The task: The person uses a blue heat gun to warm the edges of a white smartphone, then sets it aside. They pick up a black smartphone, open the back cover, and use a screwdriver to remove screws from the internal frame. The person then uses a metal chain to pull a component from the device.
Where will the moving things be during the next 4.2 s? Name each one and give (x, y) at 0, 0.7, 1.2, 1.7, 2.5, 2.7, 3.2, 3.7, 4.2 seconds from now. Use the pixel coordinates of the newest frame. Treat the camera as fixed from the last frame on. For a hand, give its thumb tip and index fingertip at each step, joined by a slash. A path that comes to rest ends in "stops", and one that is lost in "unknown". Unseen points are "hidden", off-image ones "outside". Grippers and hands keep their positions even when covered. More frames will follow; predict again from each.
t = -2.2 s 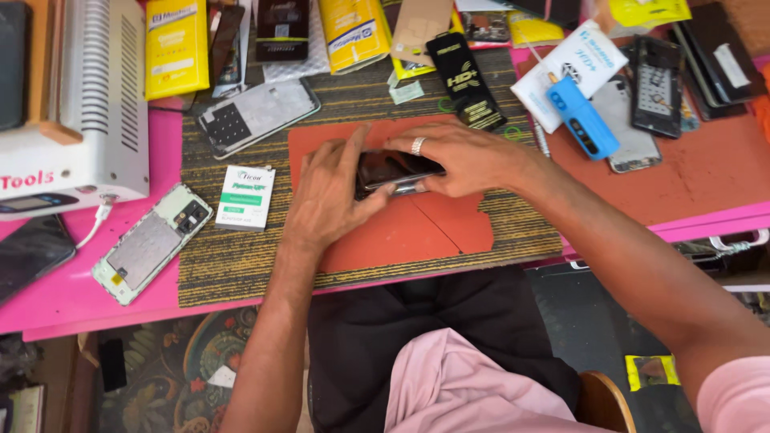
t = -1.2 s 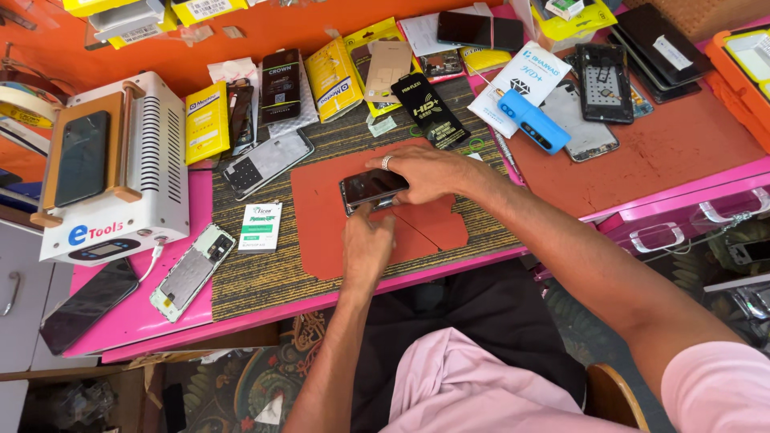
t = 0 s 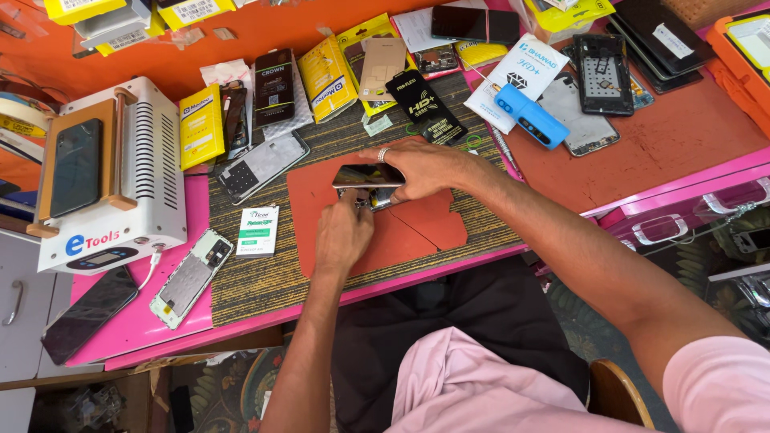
phone screen assembly with silver inner frame: (368, 176) (368, 164) (410, 192) (416, 283) (405, 289) (409, 291) (438, 303) (424, 245) (424, 238)
left hand: (363, 207)/(363, 196) (355, 206)/(350, 190) (336, 216)/(344, 201) (399, 272)/(394, 250) (387, 276)/(385, 256) (375, 283)/(355, 251) (427, 320)/(434, 298) (415, 280)/(402, 272) (417, 274)/(402, 264)
right hand: (398, 200)/(358, 151) (402, 175)/(362, 145) (426, 217)/(392, 169) (426, 263)/(406, 259) (448, 288)/(410, 262) (449, 299)/(420, 260) (439, 267)/(429, 249) (419, 283)/(425, 262) (416, 279)/(419, 269)

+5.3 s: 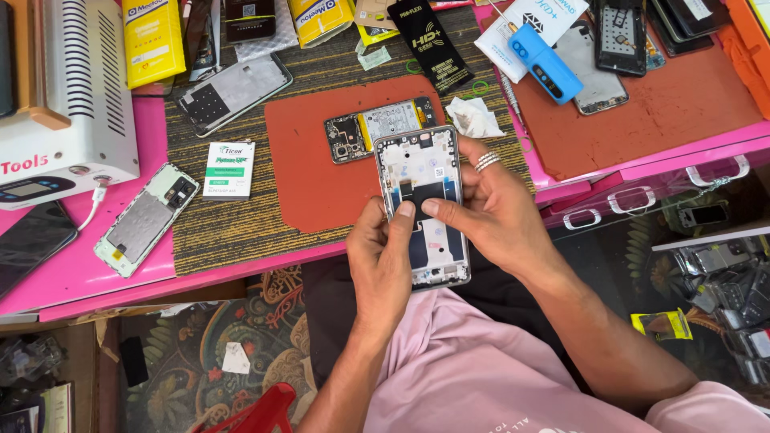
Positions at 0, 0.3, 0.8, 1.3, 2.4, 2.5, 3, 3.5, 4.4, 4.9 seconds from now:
phone screen assembly with silver inner frame: (422, 208) (416, 219) (369, 244) (342, 214) (362, 137) (371, 150) (371, 171) stops
phone body with yellow-edged battery: (379, 127) (379, 127) (379, 127) (380, 133) (405, 182) (416, 178) (374, 118) (346, 120) stops
left hand: (405, 206)/(411, 222) (400, 206)/(410, 207) (352, 231)/(364, 225) (330, 209)/(330, 189) (355, 129)/(363, 110) (357, 135)/(370, 120) (373, 159)/(361, 99) (353, 162)/(344, 92) (362, 202)/(322, 120) (355, 207)/(321, 133)
right hand: (428, 206)/(439, 135) (422, 215)/(427, 144) (427, 175)/(425, 110) (416, 164)/(402, 97) (403, 206)/(402, 191) (408, 202)/(410, 184) (354, 177)/(354, 150) (409, 181)/(415, 158) (503, 89)/(510, 75) (505, 96)/(515, 79)

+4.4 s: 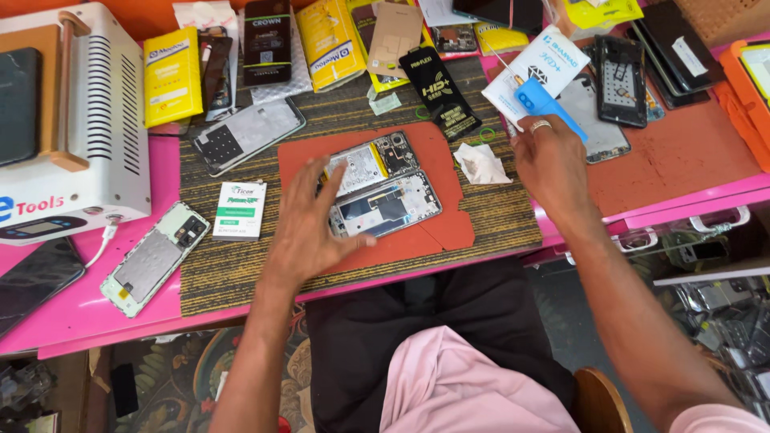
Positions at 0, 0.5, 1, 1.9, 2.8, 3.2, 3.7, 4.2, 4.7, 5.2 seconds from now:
silver precision screwdriver: (513, 131) (513, 131) (507, 133) (471, 126) (452, 132) (451, 133) (448, 133) (451, 132) (450, 132) (446, 129)
left hand: (372, 244)/(337, 164) (365, 249)/(335, 175) (372, 247)/(337, 176) (369, 245)/(343, 187) (369, 239)/(344, 188) (371, 237)/(347, 188) stops
right hand: (516, 139)/(522, 126) (516, 142)/(527, 125) (509, 147)/(524, 121) (478, 125)/(491, 94) (454, 125)/(474, 106) (456, 128)/(474, 107) (455, 126)/(474, 104) (460, 125)/(477, 104) (456, 124)/(474, 101) (454, 122)/(473, 101)

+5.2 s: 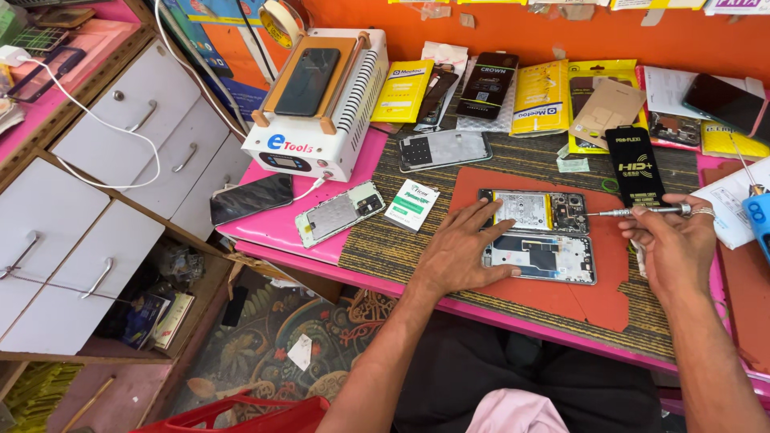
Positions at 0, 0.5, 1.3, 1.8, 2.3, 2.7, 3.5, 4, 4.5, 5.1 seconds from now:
silver precision screwdriver: (642, 210) (693, 236) (638, 176) (623, 178) (617, 179) (616, 179) (602, 181) (592, 189) (595, 200) hidden
left hand: (515, 276)/(510, 222) (543, 279)/(538, 233) (568, 232)/(569, 209) (560, 221)/(569, 208) (562, 224)/(573, 209) (560, 223)/(573, 210) (557, 218)/(568, 209) (557, 219)/(570, 209) (556, 218)/(570, 209) (556, 216)/(563, 206)
right hand: (639, 212)/(671, 200) (689, 241)/(726, 222) (615, 187)/(639, 175) (605, 187)/(628, 173) (600, 189)/(624, 173) (600, 189)/(621, 175) (593, 193)/(606, 174) (587, 184)/(599, 176) (591, 194)/(631, 184) (587, 205)/(597, 191)

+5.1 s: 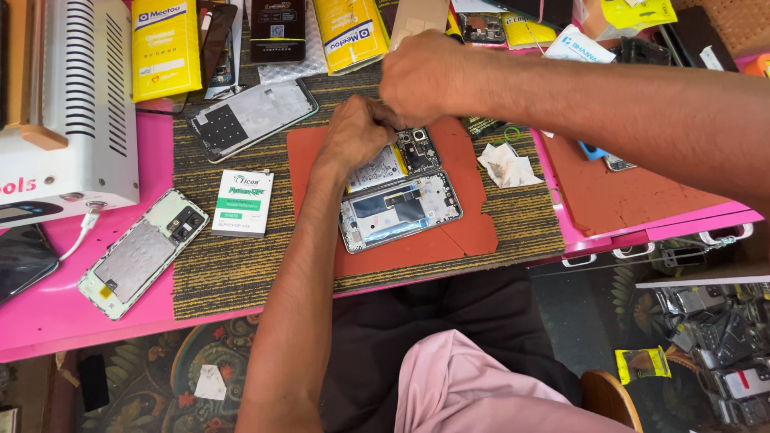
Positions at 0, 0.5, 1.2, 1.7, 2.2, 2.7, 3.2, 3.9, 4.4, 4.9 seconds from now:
silver precision screwdriver: hidden hidden (409, 119) (417, 117) (414, 119) (416, 119) (416, 120) (417, 120) (422, 122) (428, 123)
right hand: (413, 116)/(418, 98) (413, 120)/(414, 93) (415, 109)/(421, 91) (425, 103)/(434, 93) (425, 103)/(431, 96) (423, 108)/(429, 99) (423, 107)/(431, 98) (424, 108)/(429, 102) (420, 127)/(433, 99) (424, 120)/(448, 104)

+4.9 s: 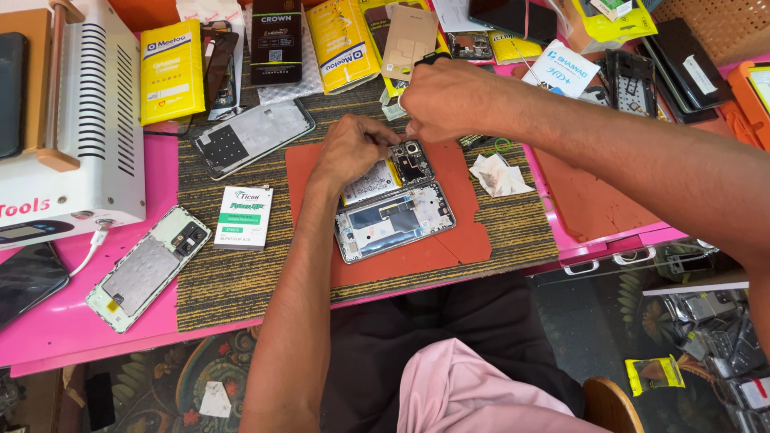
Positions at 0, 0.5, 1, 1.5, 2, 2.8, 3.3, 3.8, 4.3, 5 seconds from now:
silver precision screwdriver: (419, 134) (424, 135) (450, 152) (451, 158) (445, 159) (455, 148) stops
left hand: (388, 155)/(396, 138) (388, 155)/(395, 139) (389, 156)/(396, 141) (387, 155)/(396, 139) (386, 154)/(395, 139) (392, 139)/(387, 140) (391, 140)/(387, 129) (376, 141)/(366, 135) (314, 146)/(314, 144) (395, 181)/(405, 170)
right hand: (415, 131)/(437, 116) (425, 137)/(436, 127) (434, 153)/(439, 145) (433, 157)/(436, 148) (435, 159)/(437, 148) (446, 146)/(449, 135) stops

